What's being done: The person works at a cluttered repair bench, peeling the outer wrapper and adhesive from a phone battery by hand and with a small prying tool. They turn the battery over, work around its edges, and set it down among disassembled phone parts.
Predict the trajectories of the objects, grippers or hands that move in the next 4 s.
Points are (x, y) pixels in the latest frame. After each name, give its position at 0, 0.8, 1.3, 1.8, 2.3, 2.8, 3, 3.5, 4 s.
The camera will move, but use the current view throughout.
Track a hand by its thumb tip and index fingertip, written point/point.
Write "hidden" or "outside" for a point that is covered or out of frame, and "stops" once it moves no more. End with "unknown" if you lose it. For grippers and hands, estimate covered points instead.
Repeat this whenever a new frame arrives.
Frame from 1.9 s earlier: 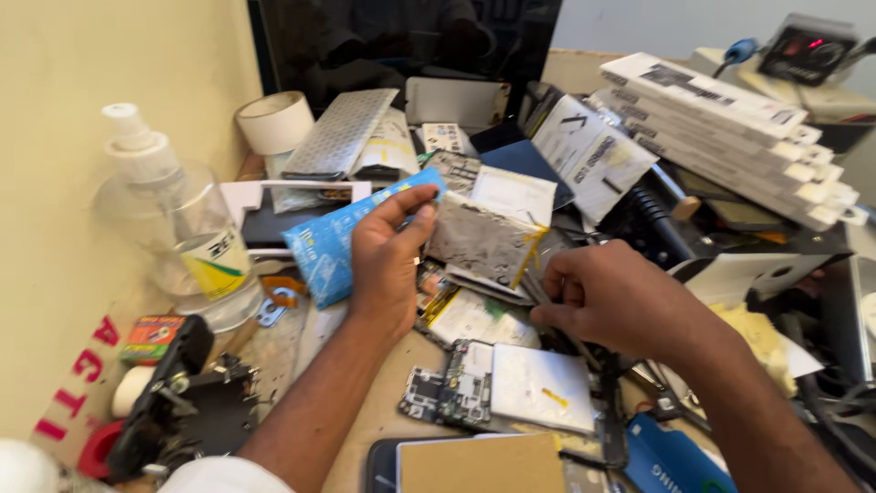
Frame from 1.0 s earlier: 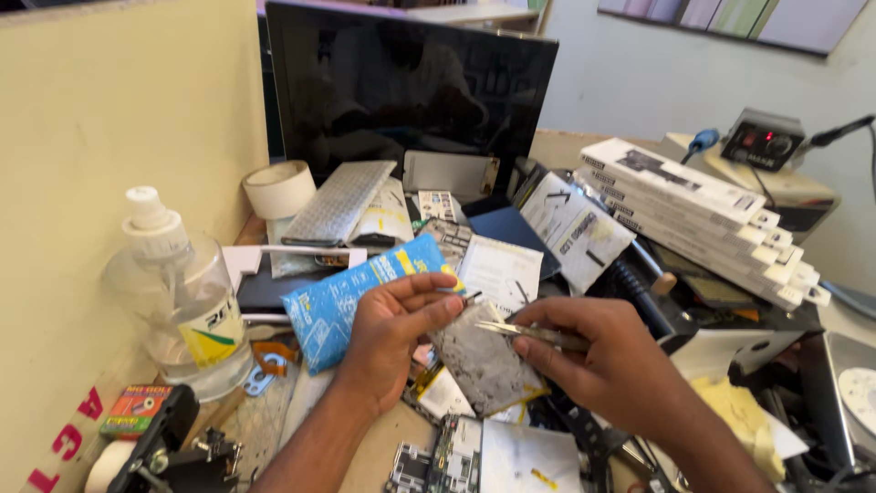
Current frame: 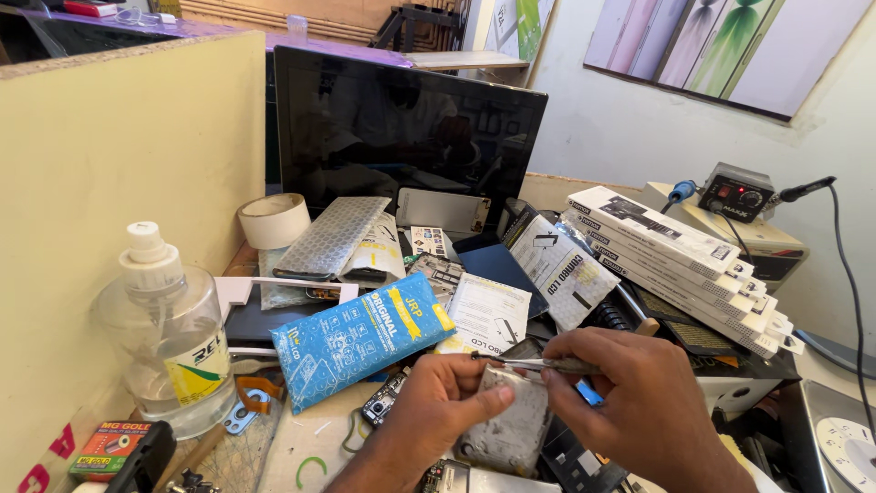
silver phone battery: (504, 422) (488, 404) (486, 405) (488, 406) (489, 404) (491, 408) (491, 407) (488, 403) (492, 399)
metal tweezers: (539, 363) (544, 360) (547, 364) (546, 366) (548, 365) (556, 365) (556, 364) (570, 354) (557, 363)
left hand: (509, 394)/(522, 388) (484, 360)/(501, 360) (484, 362)/(506, 355) (485, 361)/(506, 353) (483, 361)/(506, 355) (489, 364)/(508, 368) (485, 364)/(507, 367) (480, 361)/(502, 355) (483, 362)/(502, 353)
right hand: (556, 381)/(560, 362) (534, 376)/(542, 350) (528, 373)/(536, 351) (536, 372)/(535, 364) (539, 375)/(534, 371) (557, 376)/(548, 359) (553, 376)/(544, 359) (562, 366)/(561, 343) (543, 378)/(547, 351)

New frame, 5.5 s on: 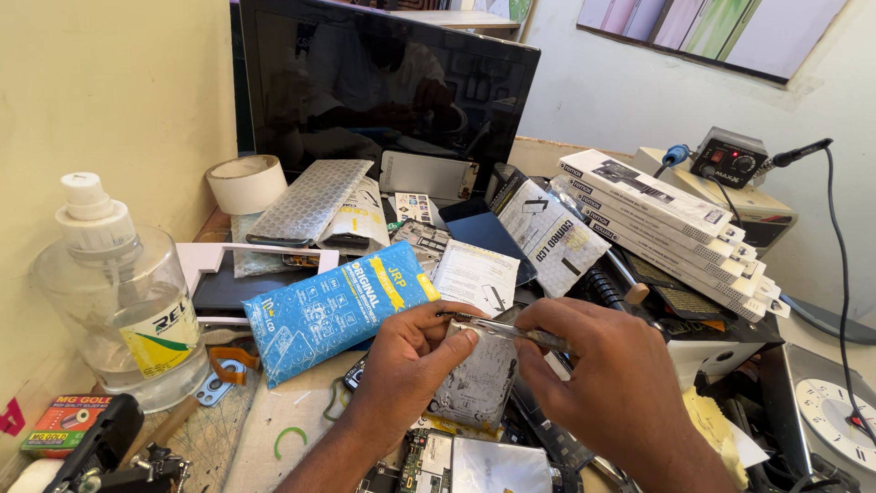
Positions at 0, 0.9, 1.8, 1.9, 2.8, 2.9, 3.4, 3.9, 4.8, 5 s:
silver phone battery: (474, 375) (459, 358) (442, 364) (444, 365) (461, 378) (461, 379) (464, 382) (466, 373) (480, 390) (487, 379)
metal tweezers: (531, 334) (586, 322) (589, 326) (581, 328) (573, 341) (573, 341) (577, 349) (580, 350) (593, 347) (609, 374)
left hand: (472, 339)/(486, 323) (443, 313)/(449, 302) (431, 306)/(440, 305) (432, 309)/(443, 307) (456, 333)/(472, 320) (463, 336)/(474, 322) (481, 354)/(487, 340) (493, 363)/(490, 344) (498, 393)/(506, 354) (477, 398)/(508, 338)
right hand: (515, 347)/(519, 323) (567, 331)/(579, 321) (563, 343)/(561, 338) (549, 355)/(546, 353) (517, 342)/(513, 351) (519, 342)/(513, 352) (515, 347)/(516, 355) (519, 352)/(520, 353) (530, 369)/(526, 363) (544, 359)/(536, 364)

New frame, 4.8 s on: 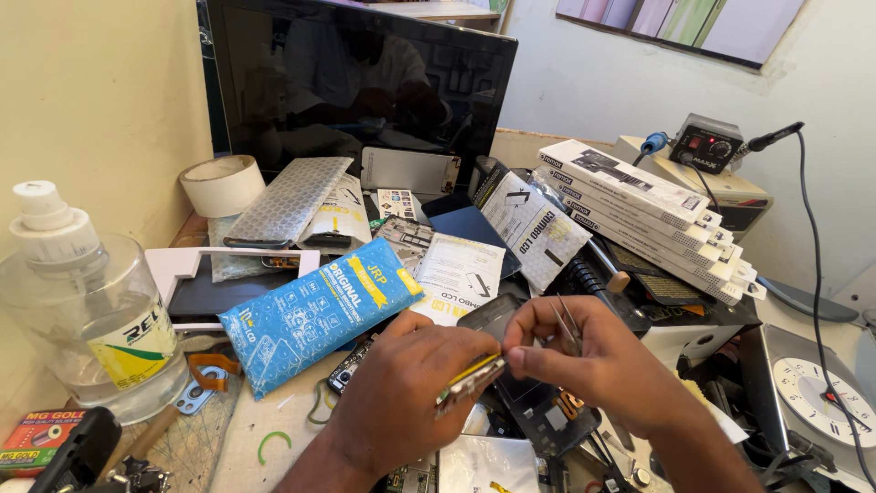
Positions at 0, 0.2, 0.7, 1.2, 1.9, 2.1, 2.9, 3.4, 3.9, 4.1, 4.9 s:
silver phone battery: (465, 383) (472, 372) (479, 378) (472, 382) (460, 366) (460, 365) (455, 353) (454, 353) (454, 351) (455, 353) (447, 336)
metal tweezers: (575, 336) (591, 362) (579, 385) (568, 389) (542, 391) (542, 391) (531, 394) (528, 386) (535, 391) (538, 392) (581, 367)
left hand: (483, 385)/(489, 346) (463, 391)/(490, 330) (475, 363)/(489, 321) (466, 364)/(482, 322) (462, 352)/(476, 317) (461, 348)/(476, 314) (446, 354)/(471, 309) (437, 373)/(471, 309) (432, 364)/(472, 306) (438, 353)/(468, 306) (429, 350)/(458, 297)
right hand: (514, 360)/(510, 355) (528, 350)/(520, 355) (511, 340)/(512, 356) (498, 341)/(512, 371) (489, 335)/(499, 365) (488, 336)/(491, 358) (490, 327)/(488, 351) (482, 327)/(486, 352) (490, 328)/(490, 354) (490, 330)/(494, 357) (516, 323)/(529, 348)

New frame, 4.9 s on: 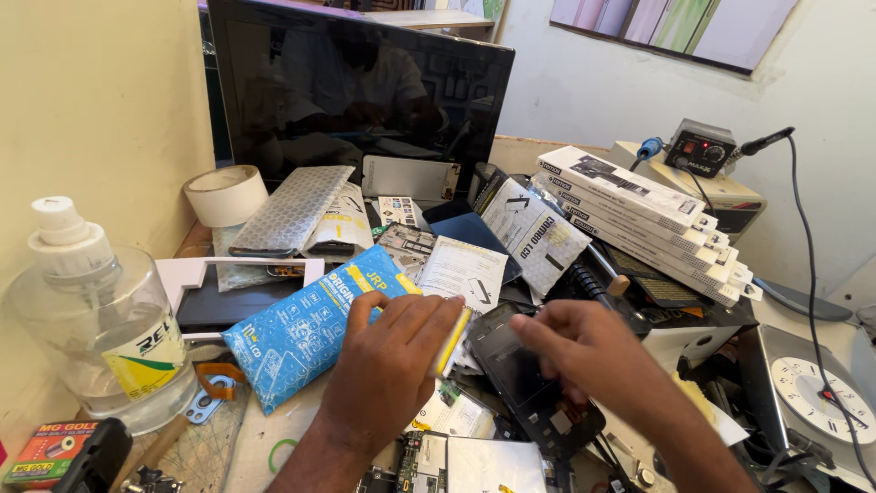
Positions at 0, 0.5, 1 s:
silver phone battery: (449, 342) (403, 325) (378, 303)
metal tweezers: (582, 371) (602, 359) hidden
black phone back cover: (530, 379) (528, 381) (471, 398)
left hand: (431, 356)/(459, 303) (417, 325)/(411, 301) (391, 294)/(388, 284)
right hand: (517, 328)/(530, 353) (576, 385)/(597, 383) (553, 382)/(566, 392)

